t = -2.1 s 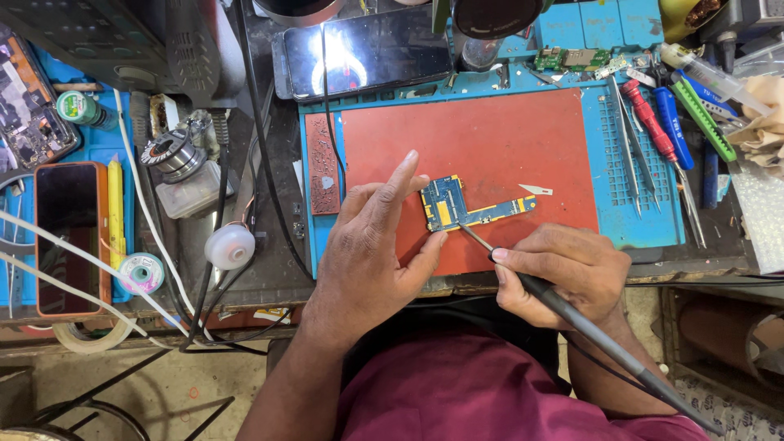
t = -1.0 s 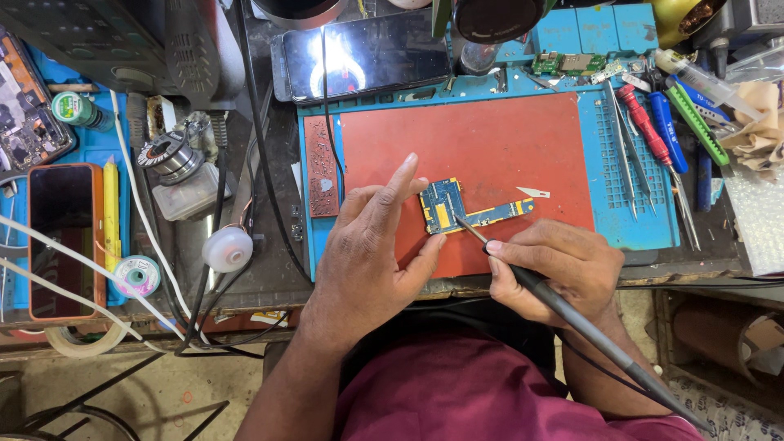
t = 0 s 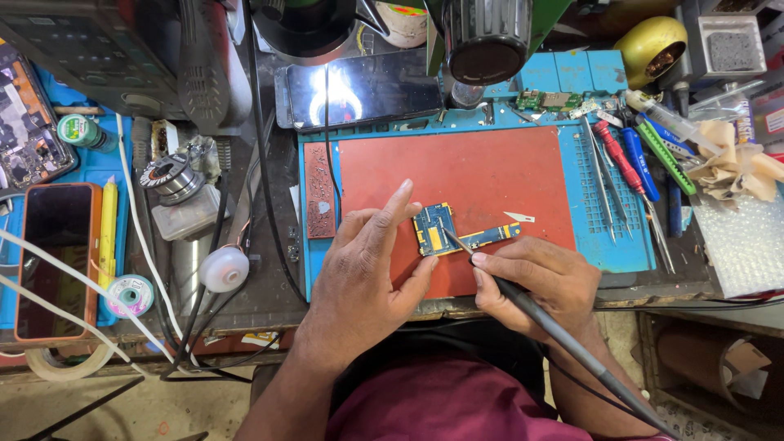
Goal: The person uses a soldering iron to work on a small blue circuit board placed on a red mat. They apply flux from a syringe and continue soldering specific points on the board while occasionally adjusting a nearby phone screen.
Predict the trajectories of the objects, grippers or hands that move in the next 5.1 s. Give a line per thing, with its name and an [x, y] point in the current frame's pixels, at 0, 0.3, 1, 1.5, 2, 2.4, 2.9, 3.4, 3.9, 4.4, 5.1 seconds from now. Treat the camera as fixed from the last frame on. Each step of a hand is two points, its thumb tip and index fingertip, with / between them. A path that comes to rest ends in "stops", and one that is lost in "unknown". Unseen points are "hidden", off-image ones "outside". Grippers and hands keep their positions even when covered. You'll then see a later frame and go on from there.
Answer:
soldering iron with grey handle: [546, 322] [547, 321] [546, 316] [547, 316] [548, 321] [549, 322] [551, 325] [553, 329] [555, 332] [556, 334] [556, 347]
left hand: [432, 261]/[407, 179] [432, 261]/[406, 180] [432, 261]/[406, 180] [432, 261]/[407, 179] [433, 260]/[407, 179] [432, 261]/[407, 179] [432, 261]/[406, 179] [432, 261]/[406, 179] [431, 261]/[405, 178] [432, 261]/[406, 179] [441, 303]/[429, 275]
right hand: [478, 272]/[481, 256] [477, 272]/[480, 254] [475, 266]/[480, 248] [475, 265]/[479, 248] [479, 269]/[481, 252] [482, 272]/[483, 257] [484, 275]/[484, 260] [485, 278]/[487, 264] [489, 281]/[489, 268] [490, 284]/[490, 270] [500, 307]/[542, 305]

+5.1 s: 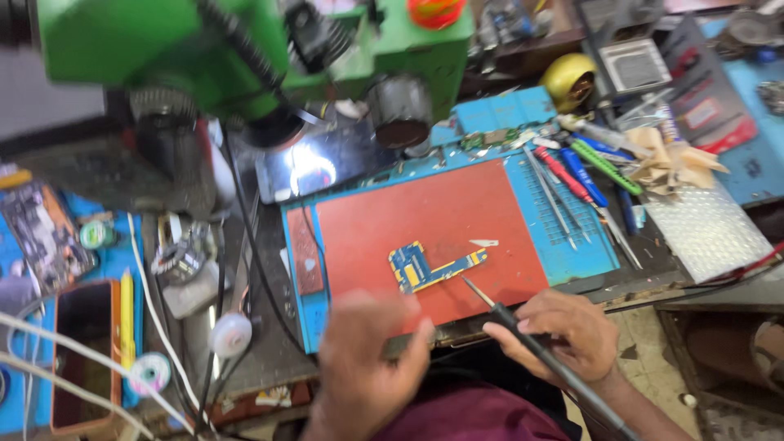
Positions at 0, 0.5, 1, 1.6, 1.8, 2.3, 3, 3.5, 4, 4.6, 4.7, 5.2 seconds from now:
soldering iron with grey handle: [549, 358] [502, 377] [475, 351] [530, 370] [656, 341] [595, 328] [528, 338] [525, 336] [528, 338] stops
small blue L-shaped circuit board: [421, 269] [421, 269] [421, 269] [421, 269] [421, 269] [421, 269] [436, 271] stops
left hand: [433, 333]/[415, 308] [474, 380]/[464, 346] [457, 356]/[459, 336] [513, 375]/[520, 351] [509, 431]/[517, 376] [416, 307]/[361, 226] [430, 304]/[375, 224] stops
right hand: [491, 328]/[527, 318] [478, 362]/[486, 344] [559, 357]/[563, 324] [536, 392]/[532, 345] [672, 363]/[647, 311] [547, 295]/[537, 280] [457, 293]/[462, 275] [453, 292]/[457, 274] [456, 292]/[459, 276] stops

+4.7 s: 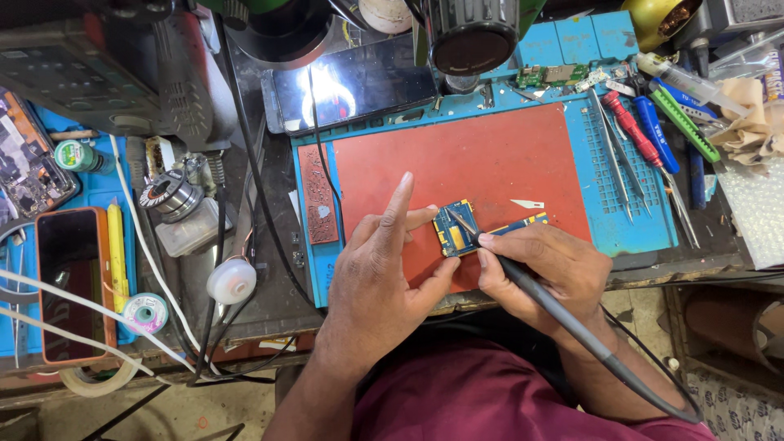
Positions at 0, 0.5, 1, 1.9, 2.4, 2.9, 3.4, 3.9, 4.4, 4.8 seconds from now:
soldering iron with grey handle: [559, 312] [561, 316] [562, 317] [567, 320] [595, 299] [576, 312] [572, 311] [573, 310] [573, 310] [565, 306]
right hand: [481, 254]/[490, 237] [485, 256]/[492, 243] [489, 259]/[496, 246] [497, 261]/[504, 250] [512, 248]/[520, 230] [495, 248]/[502, 231] [493, 249]/[500, 233] stops

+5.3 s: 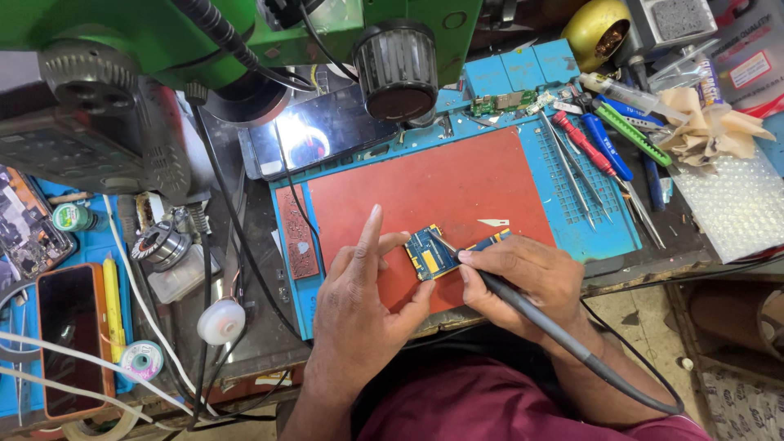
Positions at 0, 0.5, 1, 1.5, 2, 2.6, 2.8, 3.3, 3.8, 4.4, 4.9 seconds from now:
soldering iron with grey handle: [543, 321] [542, 318] [543, 319] [560, 294] [559, 294] [559, 295] [556, 295] [557, 293] stops
right hand: [465, 269]/[467, 253] [467, 268]/[469, 251] [469, 268]/[474, 252] [482, 264]/[491, 234] [470, 253]/[475, 238] [468, 253]/[473, 238] [467, 254]/[472, 239] [467, 251]/[471, 240] [471, 248]/[475, 238] stops

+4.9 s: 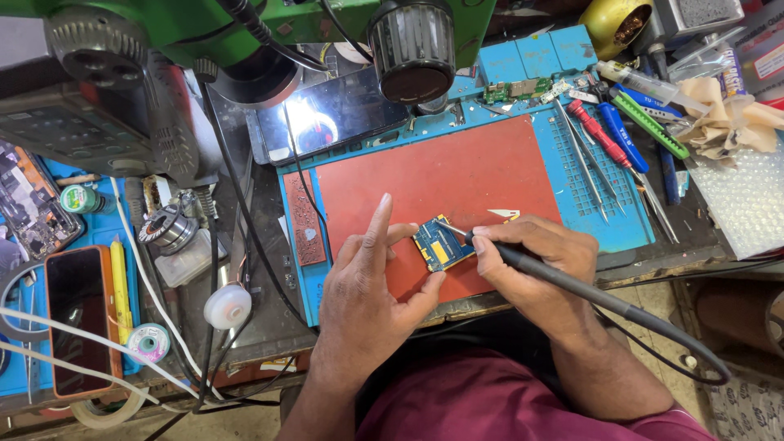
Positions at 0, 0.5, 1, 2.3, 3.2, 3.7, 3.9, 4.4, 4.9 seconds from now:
soldering iron with grey handle: [572, 285] [571, 286] [578, 284] [563, 303] [557, 306] [554, 302] stops
right hand: [480, 238]/[485, 227] [480, 238]/[486, 228] [487, 238]/[490, 226] [482, 260]/[486, 239] [475, 264]/[478, 240] stops

